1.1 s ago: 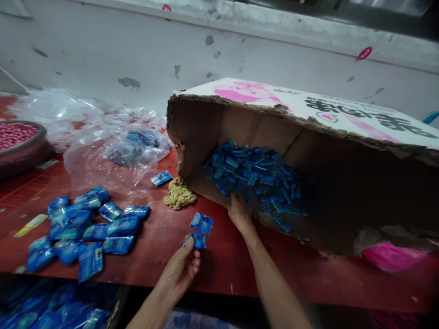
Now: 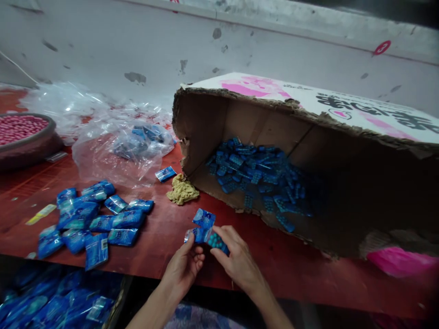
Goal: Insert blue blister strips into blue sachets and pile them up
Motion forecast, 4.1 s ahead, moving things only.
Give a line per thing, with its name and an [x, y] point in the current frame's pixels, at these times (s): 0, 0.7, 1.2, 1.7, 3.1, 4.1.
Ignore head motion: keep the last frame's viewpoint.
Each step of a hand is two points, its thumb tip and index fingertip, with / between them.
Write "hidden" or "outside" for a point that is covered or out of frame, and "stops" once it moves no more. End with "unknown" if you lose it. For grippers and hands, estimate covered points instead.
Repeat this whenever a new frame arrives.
blue blister strip: [217, 242] [214, 244] [215, 246] [210, 252] hidden hidden
pile of filled blue sachets: [93, 221] [93, 221] [93, 221] [93, 221] [93, 221] [72, 231]
left hand: [195, 235]/[197, 241] [196, 233]/[197, 241] [197, 232]/[200, 235] [200, 237]/[205, 234] [191, 232]/[198, 234] [138, 229]/[136, 219]
right hand: [218, 246]/[213, 227] [215, 251]/[210, 232] [210, 252]/[210, 238] [210, 260]/[210, 234] [203, 258]/[209, 224] [213, 221]/[209, 217]

